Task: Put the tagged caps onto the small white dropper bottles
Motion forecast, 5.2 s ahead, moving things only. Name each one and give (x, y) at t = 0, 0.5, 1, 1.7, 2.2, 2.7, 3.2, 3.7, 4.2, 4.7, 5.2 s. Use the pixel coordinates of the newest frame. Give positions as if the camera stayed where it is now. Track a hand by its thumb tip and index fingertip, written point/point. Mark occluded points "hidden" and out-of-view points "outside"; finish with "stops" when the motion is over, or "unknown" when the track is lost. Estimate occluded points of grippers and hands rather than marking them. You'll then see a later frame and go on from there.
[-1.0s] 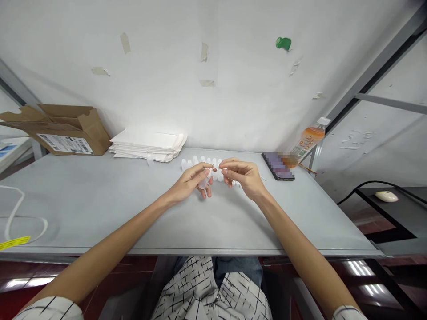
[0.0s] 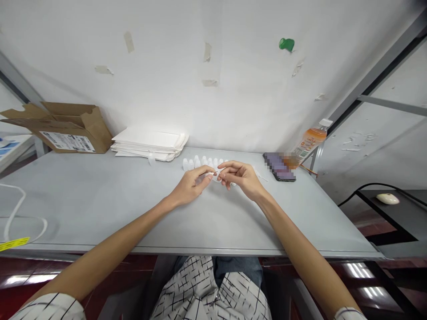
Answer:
white cap with tethered tag: (215, 175) (213, 179) (214, 178) (214, 178) (213, 176) (212, 177) (213, 178) (212, 178) (212, 179) (211, 180) (211, 184)
left hand: (213, 175)/(217, 176) (213, 179)/(216, 184) (213, 178)/(217, 182) (213, 179)/(218, 181) (212, 177)/(217, 178) (213, 178)/(217, 179) (212, 179)/(215, 182) (212, 179)/(215, 181) (212, 179)/(215, 182) (211, 181)/(214, 185) (211, 186)/(212, 189)
right hand: (221, 175)/(218, 169) (218, 175)/(217, 175) (218, 175)/(217, 177) (217, 174)/(215, 176) (217, 172)/(216, 174) (216, 173)/(215, 175) (215, 175)/(214, 177) (216, 173)/(215, 176) (215, 175)/(214, 178) (214, 179)/(212, 181) (214, 183)/(212, 186)

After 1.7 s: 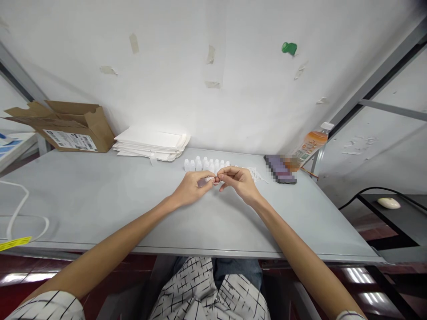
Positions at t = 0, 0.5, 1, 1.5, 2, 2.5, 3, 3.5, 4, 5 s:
left hand: (215, 180)/(219, 182) (214, 178)/(218, 179) (214, 179)/(218, 180) (213, 180)/(216, 183) (213, 179)/(216, 182) (213, 180)/(216, 183) (213, 182)/(215, 186) (213, 187)/(213, 190) (213, 187)/(214, 191) (211, 180)/(212, 184)
right hand: (219, 175)/(217, 177) (218, 173)/(217, 174) (218, 174)/(217, 176) (217, 175)/(215, 178) (217, 174)/(217, 177) (217, 176)/(216, 179) (215, 179)/(214, 182) (215, 184)/(213, 187) (215, 185)/(212, 189) (218, 179)/(216, 177)

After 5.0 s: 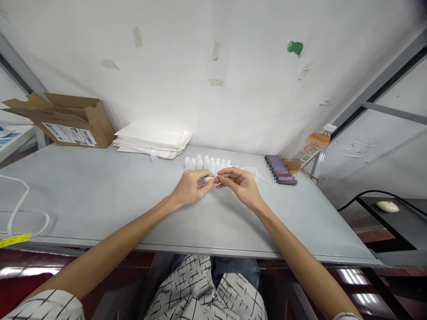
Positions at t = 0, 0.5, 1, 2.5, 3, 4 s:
small white dropper bottle: (206, 180) (207, 180) (206, 180) (206, 181) (206, 183) (205, 190)
white cap with tethered tag: (215, 180) (215, 179) (215, 179) (215, 181) (215, 182) (210, 188)
left hand: (212, 179)/(213, 183) (213, 180)/(216, 183) (213, 180)/(215, 184) (213, 180)/(214, 186) (211, 182)/(212, 189) (210, 191)/(206, 196)
right hand: (220, 178)/(218, 175) (220, 177)/(217, 178) (219, 177)/(218, 180) (218, 178)/(217, 181) (218, 180)/(215, 184) (210, 189)/(211, 194)

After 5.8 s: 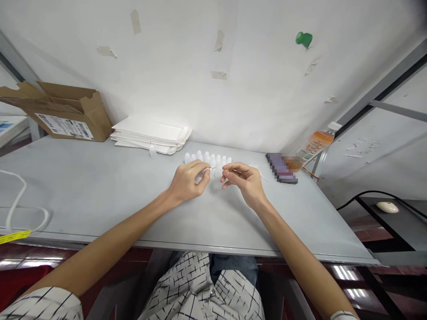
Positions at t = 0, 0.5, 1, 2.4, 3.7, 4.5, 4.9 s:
small white dropper bottle: (202, 174) (204, 177) (206, 179) stops
white cap with tethered tag: (211, 169) (213, 173) (215, 175) stops
left hand: (207, 170)/(210, 172) (210, 174)/(214, 175) (213, 176)/(216, 177) (213, 179)/(215, 183) (213, 178)/(215, 181) (212, 178)/(215, 181) (211, 181)/(212, 186)
right hand: (224, 172)/(223, 170) (226, 169)/(227, 164) (227, 167)/(226, 167) (223, 175)/(220, 169) (223, 174)/(220, 170) (221, 174)/(218, 171) (217, 178)/(216, 177)

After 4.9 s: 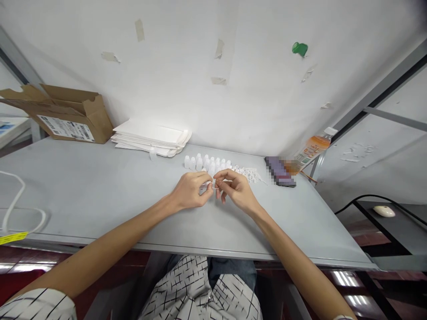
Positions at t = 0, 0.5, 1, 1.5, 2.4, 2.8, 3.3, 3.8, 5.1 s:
left hand: (210, 184)/(211, 188) (210, 188)/(209, 194) (212, 190)/(213, 194) (210, 181)/(210, 185) (211, 177)/(214, 178) (214, 180)/(217, 182) stops
right hand: (216, 181)/(215, 180) (216, 188)/(222, 189) (214, 188)/(221, 188) (222, 174)/(218, 180) (227, 175)/(227, 175) (229, 173)/(225, 172) (228, 173)/(226, 172) (223, 176)/(222, 179) (222, 178)/(221, 180)

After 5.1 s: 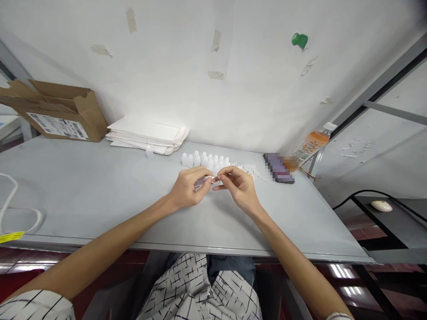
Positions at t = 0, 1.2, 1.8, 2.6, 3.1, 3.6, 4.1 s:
small white dropper bottle: (205, 180) (202, 183) (199, 183) (203, 177) (213, 178) (215, 177) (164, 148)
white cap with tethered tag: (213, 178) (211, 181) (207, 184) (209, 176) (217, 176) (218, 175) (169, 143)
left hand: (210, 178)/(214, 182) (208, 180)/(209, 186) (205, 177)/(205, 191) (204, 172)/(208, 182) (213, 179)/(219, 178) (216, 180)/(222, 177) (171, 142)/(167, 140)
right hand: (219, 175)/(219, 177) (215, 179)/(212, 183) (212, 183)/(208, 186) (215, 179)/(213, 176) (221, 176)/(219, 175) (222, 179)/(221, 173) (245, 162)/(244, 161)

